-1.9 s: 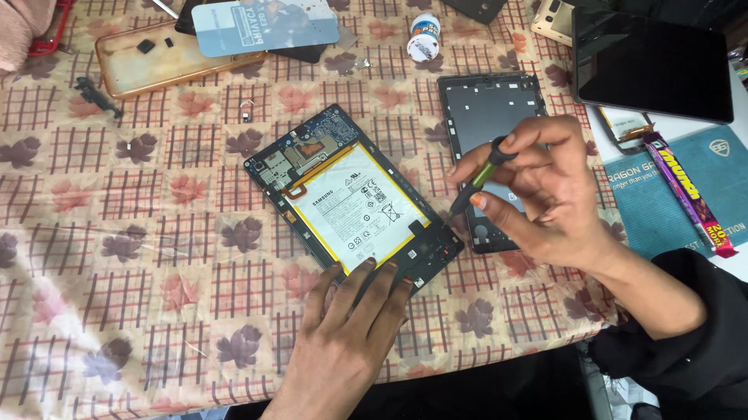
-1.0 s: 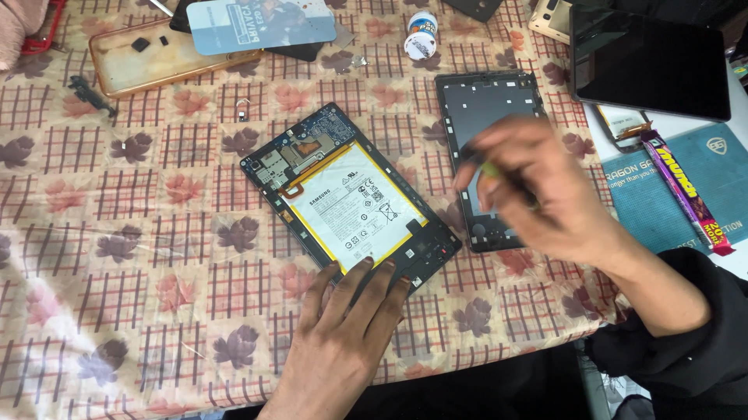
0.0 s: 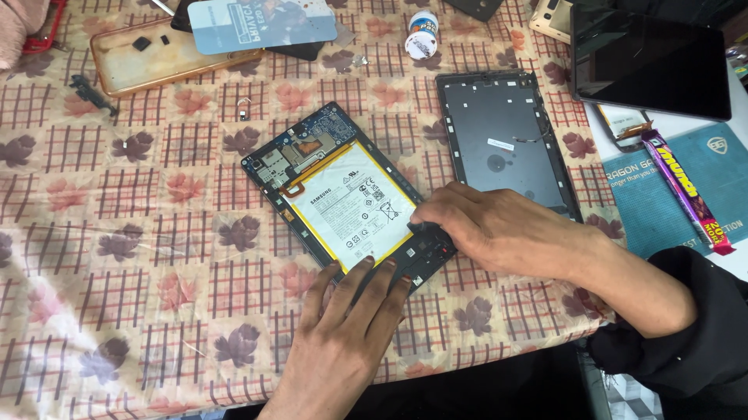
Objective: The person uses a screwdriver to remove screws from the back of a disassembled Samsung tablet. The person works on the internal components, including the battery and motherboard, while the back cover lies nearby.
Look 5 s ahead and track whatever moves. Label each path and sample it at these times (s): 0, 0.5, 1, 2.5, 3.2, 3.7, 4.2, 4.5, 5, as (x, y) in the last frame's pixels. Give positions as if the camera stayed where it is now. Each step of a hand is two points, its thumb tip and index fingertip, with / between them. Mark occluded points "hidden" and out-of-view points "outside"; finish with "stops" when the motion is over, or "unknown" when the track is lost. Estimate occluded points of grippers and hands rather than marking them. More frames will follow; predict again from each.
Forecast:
green and black screwdriver: (430, 225) (427, 228) (444, 229) (442, 240) (451, 234) (455, 229) (460, 223) (464, 218) (485, 205)
right hand: (456, 231)/(428, 210) (467, 222)/(436, 215) (453, 244)/(441, 216) (456, 243)/(436, 228) (454, 246)/(445, 220) (461, 242)/(433, 232) (461, 246)/(430, 243) (483, 235)/(473, 198) (479, 218)/(520, 177)

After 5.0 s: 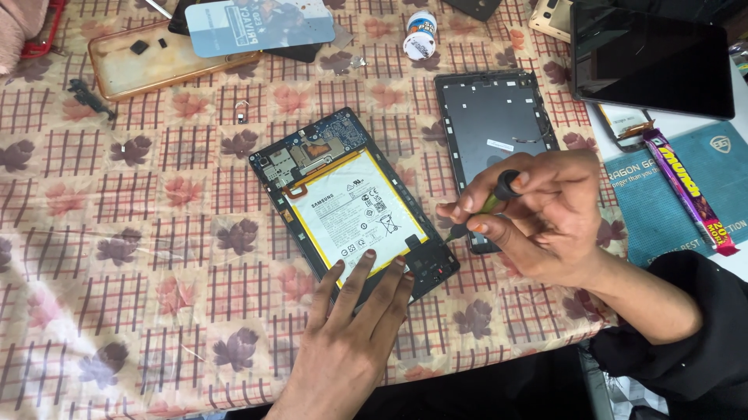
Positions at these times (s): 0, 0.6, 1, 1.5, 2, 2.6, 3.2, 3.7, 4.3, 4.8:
green and black screwdriver: (486, 207) (481, 208) (471, 216) (463, 207) (486, 163) (506, 159) (528, 128) (504, 178) (452, 209) (454, 213)
right hand: (479, 220)/(520, 179) (473, 225)/(508, 181) (470, 239)/(492, 194) (466, 228)/(486, 176) (484, 190)/(508, 113) (474, 204)/(466, 182) (497, 168)/(498, 151) (470, 229)/(458, 198) (436, 251)/(468, 168) (434, 256)/(467, 177)

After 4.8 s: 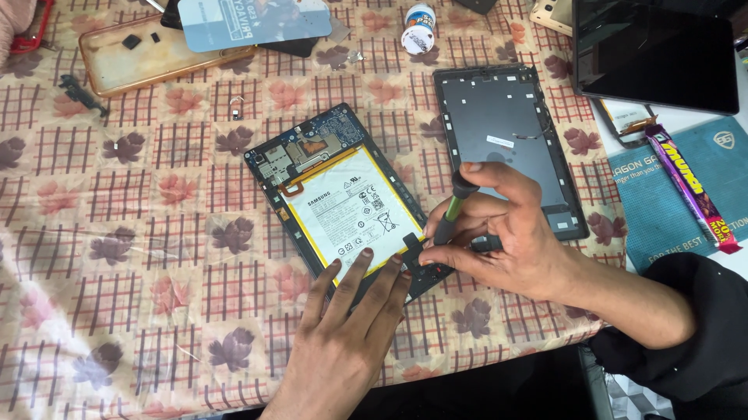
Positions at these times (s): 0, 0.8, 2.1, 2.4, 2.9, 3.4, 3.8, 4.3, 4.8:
green and black screwdriver: (452, 211) (447, 237) (466, 246) (464, 238) (485, 228) (477, 243) (470, 242) (449, 267) (456, 294)
right hand: (432, 254)/(465, 174) (450, 264)/(453, 221) (466, 274)/(485, 237) (470, 254)/(484, 217) (485, 250)/(518, 190) (473, 270)/(508, 204) (468, 269)/(505, 205) (451, 298)/(429, 308) (450, 338)/(440, 336)

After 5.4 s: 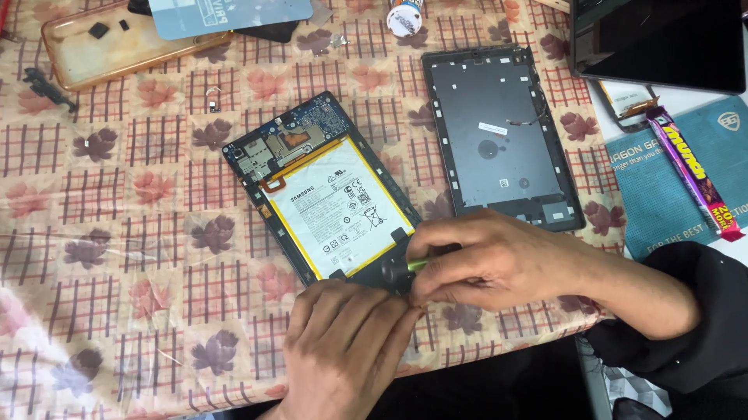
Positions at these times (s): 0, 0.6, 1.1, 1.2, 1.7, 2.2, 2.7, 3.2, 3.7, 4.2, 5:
green and black screwdriver: (421, 265) (411, 324) (464, 165) (482, 135) (499, 188) (450, 214) (451, 214) (445, 232) (445, 235) (454, 239) (456, 219)
left hand: (413, 313)/(397, 303) (335, 312)/(320, 282) (356, 333)/(344, 291) (363, 338)/(350, 293) (402, 320)/(391, 283) (421, 330)/(409, 306) (373, 324)/(385, 299) (399, 341)/(390, 301) (423, 346)/(406, 281) (432, 338)/(408, 279) (431, 339)/(409, 280)
right hand: (434, 304)/(427, 298) (425, 360)/(415, 352) (478, 210)/(467, 200) (492, 183)/(485, 169) (480, 218)/(565, 137) (426, 254)/(469, 188) (427, 251)/(468, 187) (438, 260)/(455, 212) (453, 275)/(468, 222) (453, 263)/(470, 220) (462, 238)/(486, 189)

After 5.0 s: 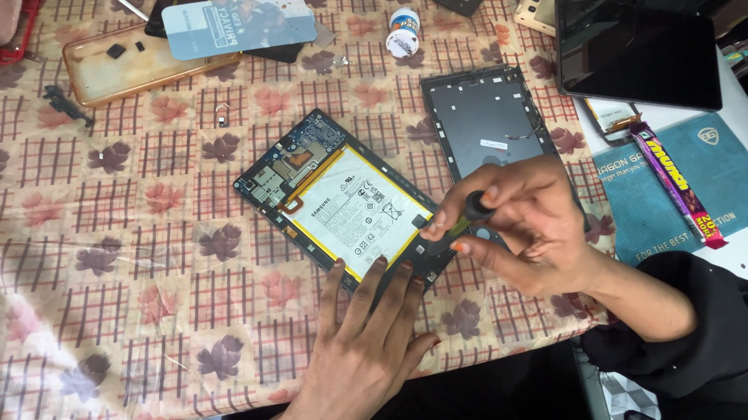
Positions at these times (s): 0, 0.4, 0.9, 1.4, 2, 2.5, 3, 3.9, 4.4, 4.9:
green and black screwdriver: (460, 225) (489, 172) (483, 153) (513, 129) (453, 198) (455, 207) (471, 252) (464, 236) (469, 240) (474, 226)
left hand: (434, 344)/(413, 286) (435, 342)/(413, 285) (432, 340)/(413, 284) (414, 336)/(407, 289) (407, 341)/(397, 294) (408, 340)/(396, 297) (414, 340)/(397, 292) (438, 361)/(419, 284) (436, 357)/(421, 280) (438, 353)/(423, 278)
right hand: (465, 244)/(489, 195) (491, 191)/(528, 123) (472, 180)/(463, 162) (476, 180)/(467, 171) (441, 253)/(468, 140) (444, 257)/(466, 169) (482, 279)/(486, 255) (470, 269)/(486, 217) (466, 274)/(485, 214) (482, 248)/(502, 197)

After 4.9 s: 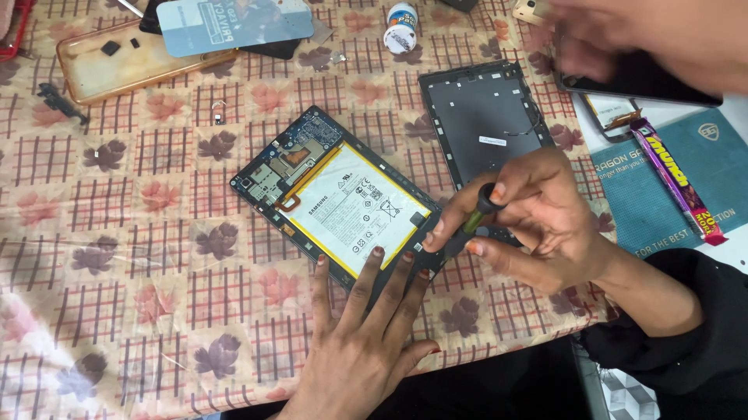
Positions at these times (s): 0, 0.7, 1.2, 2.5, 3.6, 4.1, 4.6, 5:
green and black screwdriver: (471, 224) (475, 226) (501, 173) (521, 131) (443, 220) (437, 230) (432, 246) (429, 232)
left hand: (436, 351)/(420, 276) (436, 349)/(419, 278) (436, 351)/(421, 278) (392, 338)/(373, 284) (414, 333)/(399, 288) stops
right hand: (479, 245)/(498, 194) (481, 248)/(505, 193) (495, 188)/(537, 127) (499, 161)/(500, 143) (411, 260)/(458, 182) (422, 259)/(444, 196) (421, 280)/(450, 232) (428, 252)/(446, 204)

